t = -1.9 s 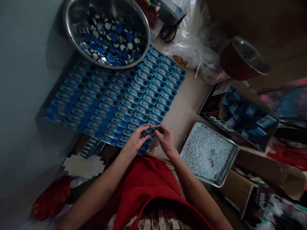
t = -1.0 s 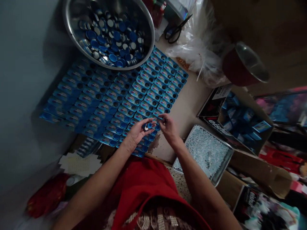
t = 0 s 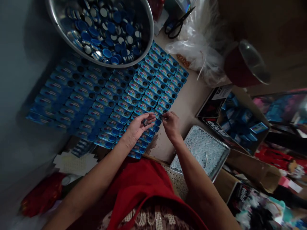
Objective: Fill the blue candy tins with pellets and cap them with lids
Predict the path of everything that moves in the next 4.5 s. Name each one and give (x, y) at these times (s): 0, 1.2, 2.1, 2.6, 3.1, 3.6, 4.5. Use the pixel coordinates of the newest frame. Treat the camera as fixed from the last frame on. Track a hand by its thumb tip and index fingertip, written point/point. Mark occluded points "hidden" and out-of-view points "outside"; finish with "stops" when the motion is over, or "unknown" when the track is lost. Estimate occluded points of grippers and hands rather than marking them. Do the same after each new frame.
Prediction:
handful of small blue tins: hidden hidden hidden hidden hidden (97, 28) (121, 117)
left hand: (150, 115)/(153, 114) (149, 115)/(152, 114) (138, 111)/(144, 110) (99, 60)/(97, 57) (110, 54)/(113, 44) (104, 12)/(106, 14) (127, 110)/(127, 106)
right hand: (164, 118)/(162, 118) (167, 111)/(168, 109) (143, 121)/(147, 121) (155, 101)/(153, 101) (152, 102)/(154, 100) (159, 66)/(156, 75) (152, 109)/(150, 108)

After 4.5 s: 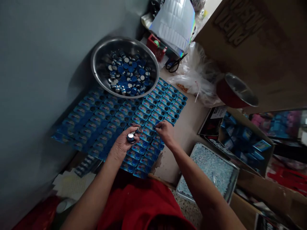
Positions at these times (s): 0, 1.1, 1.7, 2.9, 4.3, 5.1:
handful of small blue tins: (132, 136) (136, 144) (136, 145) (128, 147) (130, 138) hidden
left hand: (137, 130)/(137, 126) (141, 136)/(142, 134) (139, 137)/(139, 136) (130, 140)/(135, 136) (130, 132)/(137, 129) unknown
right hand: (158, 128)/(156, 127) (156, 134)/(154, 132) (146, 136)/(147, 132) (150, 137)/(152, 135) (147, 115)/(148, 113) (140, 145)/(139, 143)

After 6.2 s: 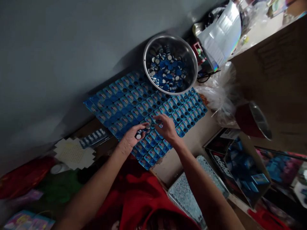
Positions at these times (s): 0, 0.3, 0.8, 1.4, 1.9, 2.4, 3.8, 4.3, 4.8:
handful of small blue tins: (141, 133) (145, 139) (141, 130) (143, 136) (134, 130) (132, 129) (127, 118) (120, 115) (120, 116)
left hand: (146, 129)/(147, 125) (151, 134)/(152, 131) (144, 124)/(145, 123) (148, 130)/(148, 129) (135, 123)/(137, 122) (132, 125)/(133, 121) (127, 110)/(129, 108) (118, 105)/(121, 105) (120, 106)/(123, 106)
right hand: (157, 125)/(154, 120) (157, 136)/(152, 134) (159, 121)/(160, 119) (149, 132)/(148, 131) (155, 125)/(155, 123) (152, 125)/(154, 121) unknown

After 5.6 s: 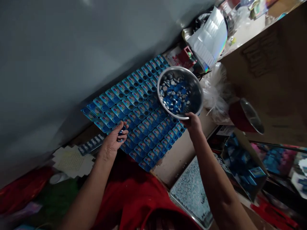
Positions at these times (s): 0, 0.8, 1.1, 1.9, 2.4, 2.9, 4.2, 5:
steel bowl of blue tins: (180, 93) (195, 122) stops
handful of small blue tins: (122, 133) (128, 142) (128, 147) (121, 136) (120, 136) (125, 133) (135, 117) (129, 109)
left hand: (124, 123)/(124, 123) (133, 134)/(133, 133) (132, 139)/(130, 138) (122, 134)/(123, 127) (117, 129)/(119, 125) (124, 130)/(125, 124) (136, 111)/(135, 109) (131, 106)/(128, 102)
right hand: (186, 112)/(186, 114) (153, 131)/(151, 129) (127, 142)/(129, 136) (150, 111)/(149, 110) (150, 113)/(153, 113) (151, 122)/(149, 121) (146, 111)/(145, 111) (142, 96)/(141, 95)

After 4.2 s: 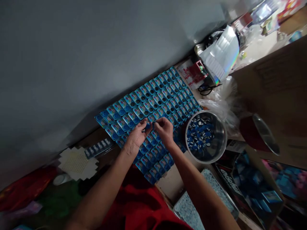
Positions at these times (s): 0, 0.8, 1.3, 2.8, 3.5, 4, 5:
handful of small blue tins: (145, 128) (140, 119) (135, 123) (135, 128) (137, 129) (134, 127) hidden
left hand: (146, 121)/(146, 119) (142, 116)/(140, 112) (138, 117)/(134, 115) (128, 118)/(137, 121) (135, 123)/(138, 122) (131, 121)/(136, 121) (124, 113)/(131, 113)
right hand: (156, 122)/(155, 122) (153, 107)/(152, 105) (151, 111)/(150, 110) (143, 114)/(143, 113) (139, 123)/(137, 122) (142, 115)/(141, 114) (128, 122)/(126, 122)

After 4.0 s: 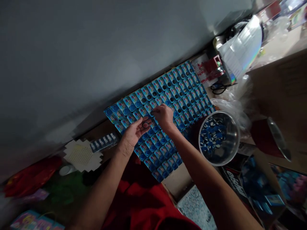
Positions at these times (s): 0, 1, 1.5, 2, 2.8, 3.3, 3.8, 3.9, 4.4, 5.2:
handful of small blue tins: hidden hidden hidden hidden (216, 126) (228, 134) (172, 114) (162, 115) (137, 111) (148, 114)
left hand: (142, 118)/(147, 118) (136, 110)/(143, 110) (136, 105)/(132, 98) (149, 109)/(145, 98) (220, 126)/(218, 125) (234, 128)/(235, 129) (176, 105)/(175, 105) (164, 106)/(164, 106) (136, 105)/(139, 103) (148, 104)/(147, 105)
right hand: (154, 112)/(152, 111) (141, 119)/(137, 119) (147, 98)/(144, 97) unknown

